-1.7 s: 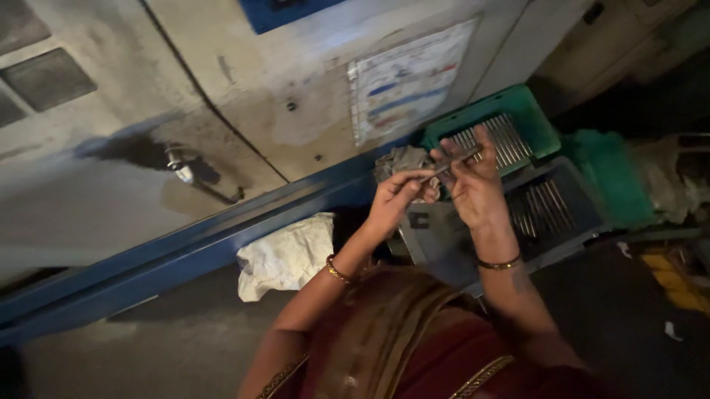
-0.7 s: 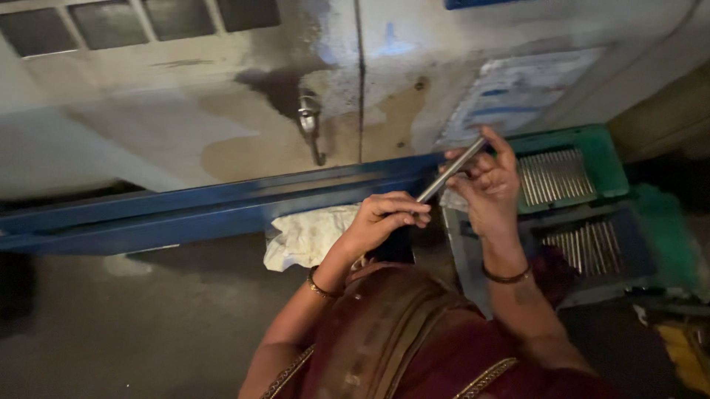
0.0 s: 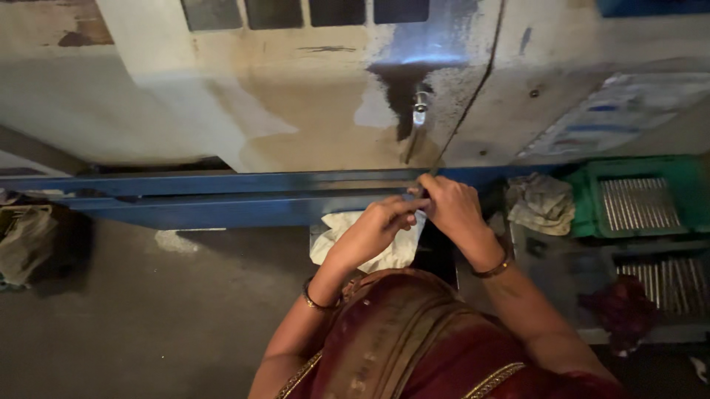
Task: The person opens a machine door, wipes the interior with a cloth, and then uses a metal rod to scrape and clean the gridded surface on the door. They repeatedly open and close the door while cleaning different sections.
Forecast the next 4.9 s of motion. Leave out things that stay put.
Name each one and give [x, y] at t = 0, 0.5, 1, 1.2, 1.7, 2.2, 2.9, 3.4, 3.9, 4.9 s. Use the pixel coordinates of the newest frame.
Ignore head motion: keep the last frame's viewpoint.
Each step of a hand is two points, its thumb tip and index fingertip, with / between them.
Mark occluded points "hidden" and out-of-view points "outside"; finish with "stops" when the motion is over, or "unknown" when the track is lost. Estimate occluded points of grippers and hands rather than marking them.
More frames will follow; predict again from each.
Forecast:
steel rod: [419, 196] [391, 193] [505, 31] [475, 10] outside stops
left hand: [410, 221]/[426, 204] [389, 206]/[406, 178] [320, 119]/[327, 101] [342, 91]/[350, 63] outside outside [377, 0]/outside outside outside [368, 2]/outside
right hand: [417, 194]/[423, 184] [395, 164]/[399, 163] outside outside outside outside outside outside outside outside

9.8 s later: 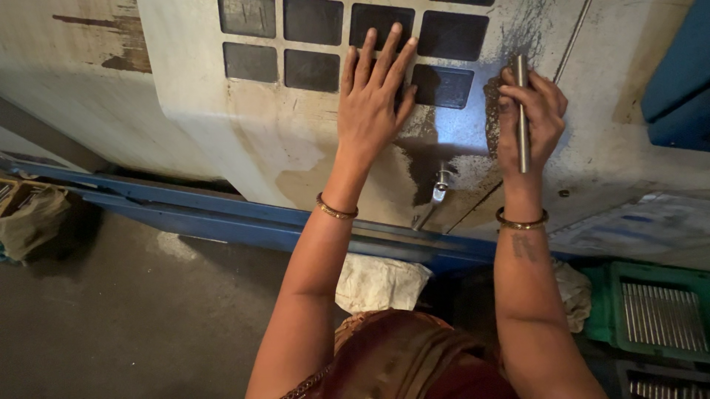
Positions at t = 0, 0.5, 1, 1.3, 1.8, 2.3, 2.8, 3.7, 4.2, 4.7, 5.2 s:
steel rod: [522, 113] [522, 114] [522, 113] [522, 113] [522, 114] [520, 114] [519, 113] [512, 127] [487, 102] [500, 90] [509, 90]
left hand: [412, 84]/[413, 37] [412, 85]/[412, 38] [411, 84]/[411, 38] [412, 84]/[412, 37] [412, 84]/[412, 38] [411, 84]/[411, 36] [411, 84]/[409, 39] [469, 114]/[468, 91] [446, 77]/[451, 45] [466, 83]/[475, 41] [468, 85]/[477, 35]
right hand: [500, 95]/[499, 89] [502, 95]/[499, 89] [499, 95]/[498, 88] [499, 95]/[498, 88] [499, 96]/[499, 89] [499, 96]/[497, 90] [500, 97]/[500, 87] [489, 139]/[489, 101] [452, 104]/[452, 78] [477, 84]/[490, 57] [481, 84]/[498, 55]

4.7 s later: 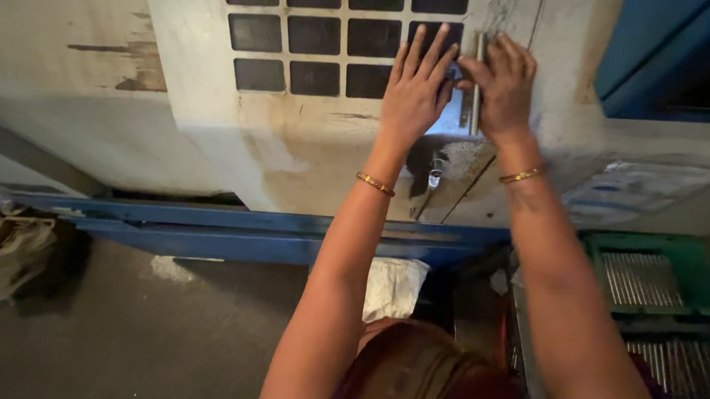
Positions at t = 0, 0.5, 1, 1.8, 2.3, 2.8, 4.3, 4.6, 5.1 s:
steel rod: [477, 83] [485, 83] [491, 85] [492, 80] [481, 89] [473, 72] [471, 83] [477, 85] [485, 109]
left hand: [448, 79]/[453, 44] [450, 81]/[455, 38] [438, 83]/[427, 88] [478, 105]/[463, 44] [481, 128]/[454, 86] [457, 93]/[443, 75] [463, 98]/[448, 85] [464, 98]/[446, 82] [458, 92]/[466, 64]
right hand: [457, 80]/[466, 57] [461, 79]/[472, 54] [464, 78]/[481, 56] [470, 72]/[486, 42] [476, 72]/[486, 43] [492, 72]/[536, 39] [481, 80]/[473, 71] [500, 74]/[496, 61] [458, 102]/[471, 84]

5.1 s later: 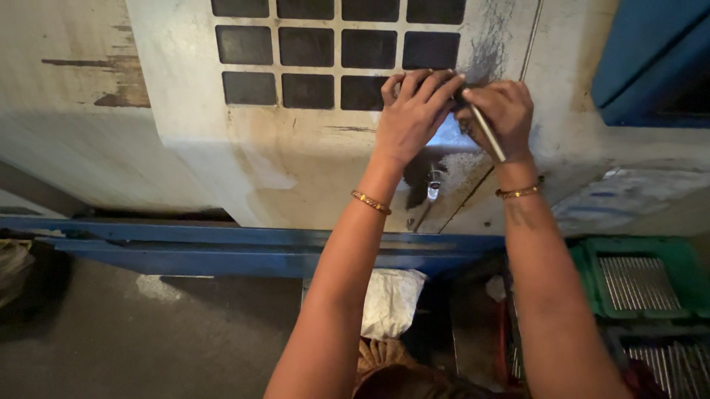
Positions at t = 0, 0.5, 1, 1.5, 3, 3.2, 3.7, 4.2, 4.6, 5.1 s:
steel rod: [480, 120] [490, 120] [492, 105] [493, 100] [508, 86] [503, 86] [497, 90] [496, 90] [504, 84] [534, 96]
left hand: [452, 102]/[459, 75] [449, 107]/[453, 84] [436, 98]/[442, 76] [442, 97]/[449, 64] [433, 100]/[445, 77] [433, 98]/[445, 77] [432, 101]/[444, 78] [431, 100]/[444, 80] [429, 105]/[441, 81] [431, 184]/[460, 157]
right hand: [452, 112]/[466, 94] [456, 114]/[463, 99] [476, 107]/[472, 90] [475, 104]/[475, 82] [496, 95]/[500, 68] [489, 91]/[493, 69] [479, 92]/[482, 71] [481, 92]/[482, 71] [500, 86]/[495, 70] [533, 100]/[526, 77]

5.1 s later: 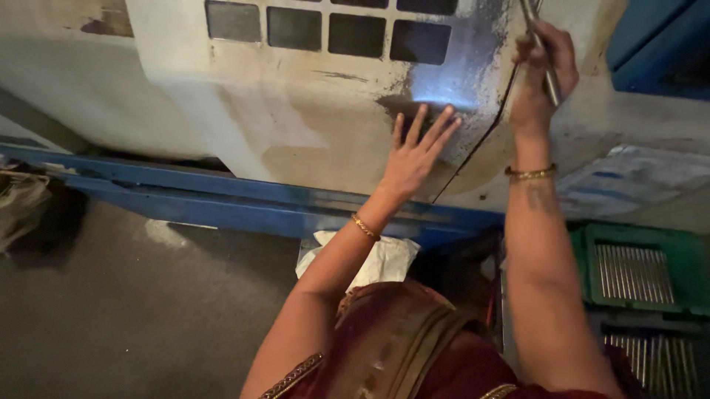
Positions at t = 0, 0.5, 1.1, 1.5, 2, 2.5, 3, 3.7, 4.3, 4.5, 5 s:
steel rod: [540, 50] [553, 56] [547, 67] [545, 78] [453, 91] [360, 90] [378, 66] hidden hidden hidden hidden
sliding machine door with gridded window: [324, 73] [302, 70] [211, 66] [158, 66] [140, 77] [131, 84] [131, 85] [130, 84] [152, 94] [150, 95] [145, 90]
left hand: [425, 146]/[456, 118] [406, 145]/[435, 117] [331, 140]/[331, 110] [281, 138]/[262, 109] [253, 137]/[231, 116] [252, 146]/[232, 127] stops
right hand: [538, 53]/[536, 28] [549, 59]/[549, 36] [545, 66]/[541, 48] [545, 75]/[537, 59] [481, 79]/[454, 51] [359, 49]/[342, 46] [388, 36]/[384, 32] [353, 35]/[346, 35] [317, 47]/[326, 44] [316, 43]/[326, 32] [319, 47]/[343, 33]

